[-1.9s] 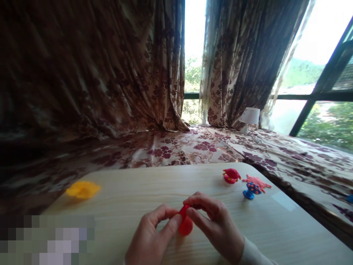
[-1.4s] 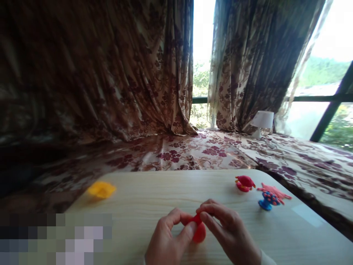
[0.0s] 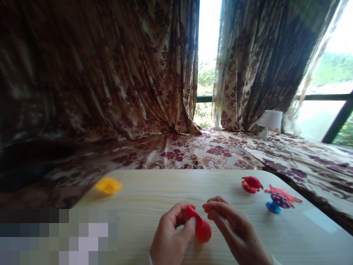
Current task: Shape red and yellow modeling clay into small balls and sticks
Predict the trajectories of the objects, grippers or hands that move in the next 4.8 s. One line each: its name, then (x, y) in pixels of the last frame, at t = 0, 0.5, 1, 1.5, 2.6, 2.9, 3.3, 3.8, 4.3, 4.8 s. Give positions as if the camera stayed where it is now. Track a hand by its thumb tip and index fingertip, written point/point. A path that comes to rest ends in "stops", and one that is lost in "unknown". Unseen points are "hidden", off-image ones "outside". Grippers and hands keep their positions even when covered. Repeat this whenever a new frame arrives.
flattened red clay strip: (192, 214) (193, 215) (198, 216) (199, 214) (199, 220) (201, 222) (201, 223) (203, 223) stops
left hand: (199, 217)/(197, 210) (198, 215)/(198, 213) (203, 219)/(202, 216) (199, 217)/(203, 214) (199, 216)/(204, 221) (199, 215)/(204, 223) (199, 215)/(204, 225) (197, 213)/(207, 224) (194, 210)/(204, 228) (200, 217)/(208, 222)
right hand: (210, 212)/(203, 210) (212, 214)/(204, 208) (204, 218)/(203, 223) (207, 214)/(206, 222) (204, 229)/(197, 212) (204, 229)/(197, 212) (203, 228)/(197, 215) (204, 227)/(195, 218) (205, 225)/(196, 219) (202, 228)/(195, 214)

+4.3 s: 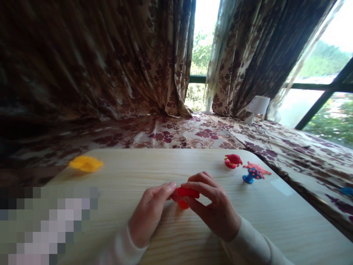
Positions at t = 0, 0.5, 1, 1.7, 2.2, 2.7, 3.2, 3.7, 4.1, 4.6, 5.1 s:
flattened red clay strip: (185, 194) (187, 193) (179, 187) (179, 195) (179, 197) (181, 190) (182, 191) (184, 192) (185, 190) (184, 190) (184, 187)
left hand: (176, 182)/(185, 198) (182, 188)/(189, 193) (179, 185)/(182, 189) (183, 190)/(190, 191) (181, 191)/(190, 194) (186, 191)/(190, 192) (181, 188)/(186, 192) (177, 183)/(180, 200) (181, 188)/(187, 191) (179, 184)/(181, 193) (179, 192)/(183, 187)
right hand: (186, 195)/(178, 190) (183, 198)/(177, 186) (185, 196)/(181, 179) (182, 206)/(177, 181) (181, 204)/(174, 184) (188, 200)/(180, 178) (185, 196)/(178, 185) (184, 196)/(175, 188) (187, 194)/(183, 180) (187, 191)/(184, 190) (188, 187)/(185, 188)

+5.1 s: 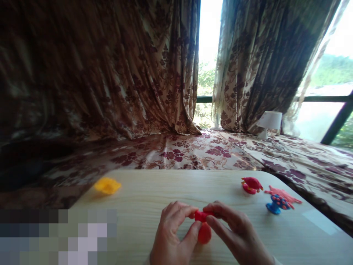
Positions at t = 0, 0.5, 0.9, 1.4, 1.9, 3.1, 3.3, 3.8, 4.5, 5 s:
flattened red clay strip: (202, 216) (199, 217) (202, 215) (199, 216) (198, 218) (203, 223) (204, 223) (206, 224) (207, 227) (205, 224)
left hand: (197, 222)/(200, 215) (195, 221)/(200, 215) (198, 223)/(197, 204) (199, 217)/(199, 225) (198, 219)/(201, 220) (199, 218)/(205, 222) (197, 215)/(207, 224) (199, 216)/(209, 226) (203, 224)/(213, 224) (200, 220)/(207, 223)
right hand: (206, 217)/(203, 217) (206, 216)/(202, 217) (208, 215)/(203, 214) (206, 215)/(200, 214) (207, 216)/(202, 221) (203, 230)/(196, 213) (203, 229)/(195, 219) (201, 230)/(193, 221) (201, 232)/(192, 222) (204, 230)/(196, 213)

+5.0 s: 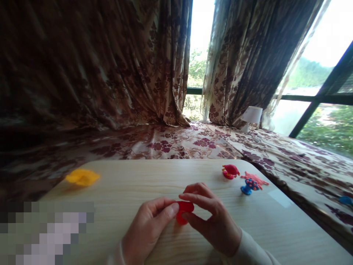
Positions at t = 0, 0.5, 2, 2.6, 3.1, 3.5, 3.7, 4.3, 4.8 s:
flattened red clay strip: (184, 208) (178, 208) (179, 217) (180, 208) (181, 205) (182, 207) (182, 209) (186, 212) (186, 211)
left hand: (180, 204)/(187, 206) (176, 200)/(179, 203) (184, 211)/(192, 214) (182, 206)/(185, 211) (175, 200)/(177, 216) (176, 200)/(182, 216) (176, 200)/(182, 218) (176, 202)/(185, 206) (171, 203)/(179, 209)
right hand: (184, 213)/(177, 199) (182, 220)/(174, 201) (179, 226)/(168, 208) (187, 213)/(177, 197) (185, 209)/(177, 199) (184, 214)/(175, 198) (184, 214)/(174, 207) (182, 217)/(174, 211) (182, 215)/(175, 212)

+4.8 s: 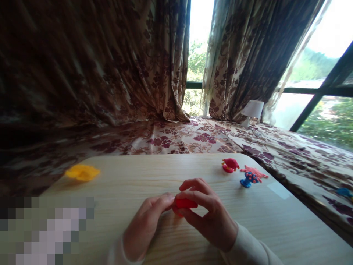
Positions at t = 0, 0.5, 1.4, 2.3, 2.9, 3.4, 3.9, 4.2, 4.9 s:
flattened red clay strip: (185, 203) (184, 201) (182, 200) (180, 193) (178, 199) (178, 202) (178, 205) (179, 206) (177, 200)
left hand: (170, 196)/(178, 202) (177, 195)/(188, 200) (178, 195)/(183, 201) (177, 195)/(183, 196) (181, 198)/(186, 197) (180, 198)/(189, 201) (181, 202)/(190, 204) (183, 202)/(190, 206) (180, 197)/(183, 196)
right hand: (181, 208)/(174, 204) (181, 207)/(177, 196) (184, 203)/(180, 200) (188, 196)/(183, 191) (182, 210)/(177, 185) (181, 216)/(175, 188) (179, 217)/(174, 193) (179, 219)/(173, 193) (182, 207)/(181, 195)

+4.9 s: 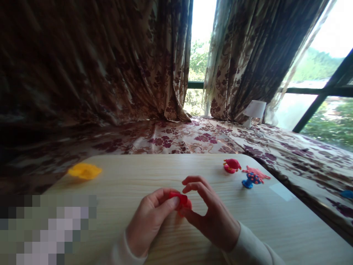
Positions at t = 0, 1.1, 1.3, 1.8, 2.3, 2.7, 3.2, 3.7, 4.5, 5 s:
flattened red clay strip: (179, 199) (186, 201) (186, 201) (187, 202) (188, 203) (186, 201) (185, 199) (182, 196) stops
left hand: (182, 197)/(185, 196) (180, 196)/(189, 196) (180, 195)/(190, 197) (183, 199)/(192, 197) (181, 201)/(192, 199) (181, 198)/(190, 197) (180, 197)/(188, 198) (178, 194)/(184, 196) (178, 198)/(179, 185) (177, 198)/(180, 191)
right hand: (184, 207)/(183, 195) (184, 205)/(180, 198) (185, 204)/(180, 201) (186, 206)/(179, 204) (186, 208)/(177, 206) (187, 204)/(182, 202) (187, 202)/(183, 202) (188, 200)/(185, 192) (190, 196)/(184, 190) (190, 196)/(184, 191)

